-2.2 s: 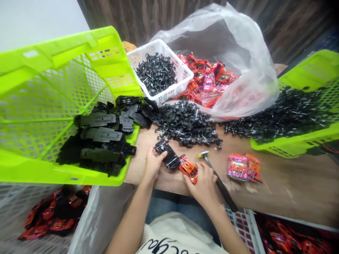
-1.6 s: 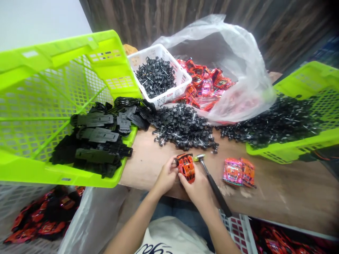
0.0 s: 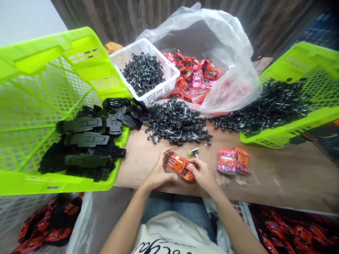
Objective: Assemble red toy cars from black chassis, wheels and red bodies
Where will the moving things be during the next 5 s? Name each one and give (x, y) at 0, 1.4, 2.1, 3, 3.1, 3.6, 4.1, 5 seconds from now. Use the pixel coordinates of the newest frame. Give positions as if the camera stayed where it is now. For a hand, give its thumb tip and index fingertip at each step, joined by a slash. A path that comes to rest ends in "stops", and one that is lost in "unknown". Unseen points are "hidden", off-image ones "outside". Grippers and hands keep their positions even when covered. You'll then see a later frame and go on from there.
small mallet with black handle: (197, 157) (197, 157) (211, 196) (202, 175) stops
red toy car body: (180, 167) (176, 166) (181, 173) (197, 167) (190, 166) (185, 170) (194, 172) (208, 180)
black car chassis: (177, 170) (184, 173) (180, 165) (195, 172) (190, 172) (185, 173) (195, 178) (207, 187)
left hand: (180, 174)/(176, 156) (185, 165)/(181, 165) (177, 162)/(175, 155) (194, 175)/(196, 160) (189, 175)/(188, 161) (180, 171)/(186, 165) (187, 173)/(196, 164) (200, 184)/(204, 170)
right hand: (187, 166)/(184, 164) (192, 156)/(189, 160) (215, 207)/(209, 213) (204, 169)/(201, 159) (210, 167)/(205, 155) (185, 178)/(186, 165) (193, 174)/(194, 169) (216, 188)/(216, 183)

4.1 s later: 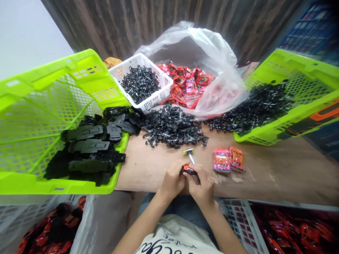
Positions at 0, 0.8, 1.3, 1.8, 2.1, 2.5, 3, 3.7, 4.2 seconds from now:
red toy car body: (189, 171) (202, 177) (252, 164) (249, 152) stops
black car chassis: (190, 176) (201, 183) hidden hidden hidden hidden hidden hidden hidden
black car chassis: hidden hidden hidden (135, 131) (152, 145) (160, 156) (169, 166) (166, 162) (167, 161)
black wheel axle with motor: hidden hidden hidden hidden (206, 133) (176, 169) (171, 156) (168, 152) (163, 152)
left hand: (183, 172)/(191, 163) (195, 182)/(198, 167) (137, 127)/(131, 126) (141, 134)/(133, 137) (149, 150)/(156, 145) (160, 153)/(159, 153) (172, 164)/(171, 162) (169, 159)/(163, 152) (168, 159)/(163, 152)
right hand: (188, 172)/(188, 168) (210, 184)/(209, 179) (257, 179)/(254, 173) (213, 123)/(216, 121) (211, 135)/(211, 137) (176, 170)/(178, 166) (172, 161)/(172, 153) (199, 138)/(199, 133) (199, 132)/(198, 130)

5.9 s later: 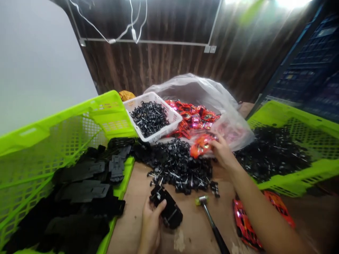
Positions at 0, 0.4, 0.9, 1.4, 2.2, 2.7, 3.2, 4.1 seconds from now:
small mallet with black handle: (213, 227) (213, 227) (213, 227) (213, 227) (213, 227) (213, 227) (213, 227) (227, 246)
black car chassis: (166, 207) (158, 210) (184, 231) (185, 225) (181, 233) (192, 247) (195, 248) (191, 233)
red toy car body: (203, 145) (191, 250) (195, 223) (195, 229) (191, 236) (192, 237) (192, 235) (189, 244)
black wheel axle with motor: (159, 195) (152, 198) hidden hidden hidden hidden hidden hidden
black wheel axle: (172, 215) (163, 222) hidden hidden hidden hidden hidden hidden
left hand: (166, 199)/(159, 193) (158, 204)/(151, 196) (183, 219)/(179, 206) (199, 234)/(189, 215) (191, 234)/(187, 220) (191, 234)/(190, 229) (193, 242)/(192, 231) (189, 226)/(184, 218)
right hand: (206, 142)/(206, 133) (194, 221)/(193, 208) (189, 230)/(197, 210) (194, 240)/(199, 212) (195, 242)/(189, 228) (204, 245)/(200, 238) (200, 253)/(195, 234) (223, 243)/(230, 242)

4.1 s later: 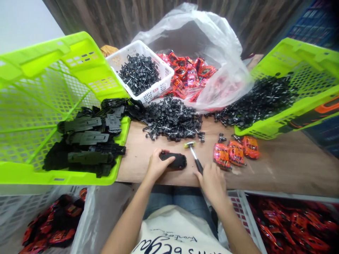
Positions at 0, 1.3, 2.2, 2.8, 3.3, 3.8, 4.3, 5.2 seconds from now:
small mallet with black handle: (198, 164) (175, 148) stops
red toy car body: (174, 168) (177, 156) (242, 148) stops
black car chassis: hidden hidden hidden (154, 155) (163, 162) (170, 161) (166, 161) (148, 145)
black wheel axle with motor: (222, 138) (222, 138) (197, 150) (178, 159) (174, 152) (171, 151) (167, 151) (141, 143)
left hand: (173, 156)/(170, 153) (175, 162)/(181, 151) (124, 111)/(122, 107) (153, 142)/(151, 139) (168, 159)/(163, 150) (174, 158)/(172, 156) (172, 155)/(164, 151) (148, 142)/(138, 144)
right hand: (197, 164)/(202, 164) (184, 158)/(179, 151) (217, 134)/(218, 134) (177, 162)/(176, 159) (173, 156)/(174, 149) (176, 155)/(173, 151) (167, 140)/(164, 134) (161, 129)/(161, 132)

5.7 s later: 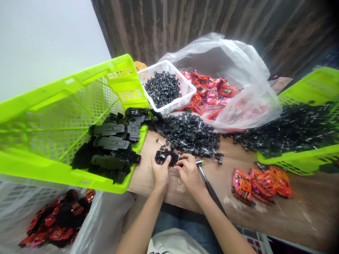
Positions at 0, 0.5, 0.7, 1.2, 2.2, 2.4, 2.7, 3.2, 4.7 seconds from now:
black car chassis: (167, 158) (172, 156) (174, 159) (163, 161) (185, 178) (187, 176) (188, 176) (186, 190) (180, 186)
red toy car body: hidden hidden hidden (196, 189) (193, 179) (196, 180) (195, 178) (196, 193) (183, 182)
black wheel axle: (175, 160) (180, 159) (180, 162) (168, 167) hidden hidden hidden hidden hidden
left hand: (170, 156)/(161, 155) (172, 152)/(164, 150) (173, 154)/(166, 151) (165, 156)/(156, 151) (187, 182)/(187, 170) (189, 179)/(189, 169) (191, 179)/(189, 171) (197, 196)/(194, 181) (185, 185)/(182, 182)
right hand: (178, 165)/(177, 166) (206, 119)/(201, 117) (214, 106)/(212, 105) (207, 181)/(208, 187) (186, 184)/(197, 171) (188, 186)/(203, 173) (190, 186)/(200, 172) (196, 187)/(195, 179) (190, 187)/(186, 186)

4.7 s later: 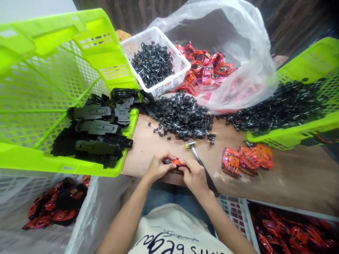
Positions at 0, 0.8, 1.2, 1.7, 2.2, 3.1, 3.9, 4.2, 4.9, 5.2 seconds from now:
small mallet with black handle: (202, 168) (209, 171) (208, 190) (207, 167) stops
black car chassis: (173, 166) (179, 159) (179, 159) (181, 162) (180, 157) hidden hidden hidden hidden hidden
red toy car body: (175, 162) (179, 167) (178, 167) (179, 156) (174, 148) (221, 157) (218, 157) stops
black car chassis: hidden hidden hidden hidden hidden hidden (147, 108) (159, 113) (148, 138) (155, 141)
left hand: (177, 165)/(175, 162) (177, 155)/(174, 151) (176, 155)/(174, 151) (185, 161)/(178, 145) (181, 154)/(173, 138) (171, 146)/(167, 133) (148, 111)/(144, 108) (161, 114)/(162, 107) (151, 139)/(144, 126) (157, 139)/(155, 135)
right hand: (182, 166)/(178, 166) (213, 179)/(212, 180) (215, 197)/(208, 209) (184, 165)/(181, 155) (184, 168)/(183, 166) (218, 158)/(218, 151) (215, 136)/(212, 135) (196, 148)/(191, 150) (180, 168)/(180, 163) (183, 166)/(184, 161)

